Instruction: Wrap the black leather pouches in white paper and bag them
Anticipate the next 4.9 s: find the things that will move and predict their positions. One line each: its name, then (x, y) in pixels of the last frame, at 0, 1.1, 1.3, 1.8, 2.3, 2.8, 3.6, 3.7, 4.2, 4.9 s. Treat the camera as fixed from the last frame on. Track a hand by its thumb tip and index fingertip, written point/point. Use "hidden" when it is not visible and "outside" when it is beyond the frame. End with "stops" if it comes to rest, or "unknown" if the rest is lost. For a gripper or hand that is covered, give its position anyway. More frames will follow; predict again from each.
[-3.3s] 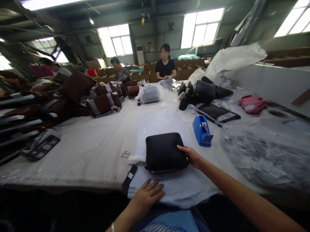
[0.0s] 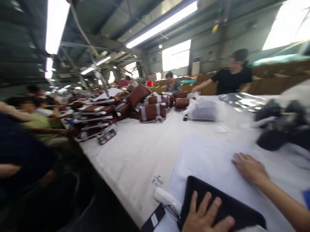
black leather pouch: (220, 213) (218, 217) (216, 216) (216, 221) (214, 229) outside outside outside outside outside
white wrapping paper sheet: (220, 197) (221, 212) (221, 215) outside outside outside outside outside outside outside
left hand: (217, 229)/(224, 213) (216, 228)/(235, 220) (219, 229)/(235, 221) outside/(236, 223) outside outside (169, 203)/(183, 204) (167, 202)/(180, 203) outside outside
right hand: (227, 153)/(226, 154) (235, 159)/(236, 160) (237, 160)/(234, 159) (266, 224)/(253, 216) outside outside outside outside outside outside

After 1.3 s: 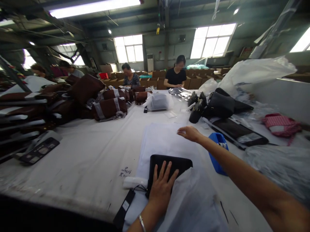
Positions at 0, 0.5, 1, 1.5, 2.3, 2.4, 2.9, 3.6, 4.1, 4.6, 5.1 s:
black leather pouch: (170, 175) (170, 178) (169, 183) (174, 187) (174, 187) (174, 187) (173, 184) (173, 183) (174, 183) (175, 184) hidden
white wrapping paper sheet: (172, 173) (176, 192) (183, 209) (183, 221) (177, 202) (177, 202) (178, 202) (177, 209) (177, 206) (179, 211) (180, 215)
left hand: (172, 182)/(179, 171) (173, 185)/(179, 172) (178, 194)/(188, 185) outside (137, 185)/(148, 180) (135, 186)/(146, 181) (174, 198)/(180, 185) (172, 199)/(178, 187) unknown
right hand: (178, 133)/(177, 133) (190, 162)/(185, 162) (194, 185)/(190, 183) (195, 194)/(190, 195) (200, 197)/(190, 197) (201, 197)/(191, 196) (206, 202)/(197, 202) outside outside outside outside

